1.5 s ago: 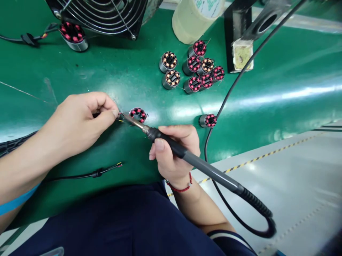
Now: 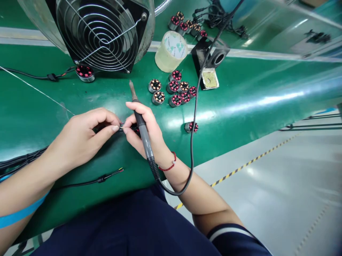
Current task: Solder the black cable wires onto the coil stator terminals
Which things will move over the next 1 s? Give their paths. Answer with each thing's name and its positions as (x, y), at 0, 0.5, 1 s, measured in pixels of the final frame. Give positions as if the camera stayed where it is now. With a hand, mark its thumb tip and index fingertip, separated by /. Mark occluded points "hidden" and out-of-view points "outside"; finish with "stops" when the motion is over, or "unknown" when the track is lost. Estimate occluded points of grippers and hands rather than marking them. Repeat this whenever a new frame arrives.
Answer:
soldering iron: (144, 137) (146, 135) (162, 143)
bundled black cable: (22, 161) (26, 160) (32, 158)
thin silver solder wire: (38, 91) (34, 97) (48, 104)
right hand: (125, 128)/(122, 106) (128, 130)/(124, 107) (139, 126)/(133, 109)

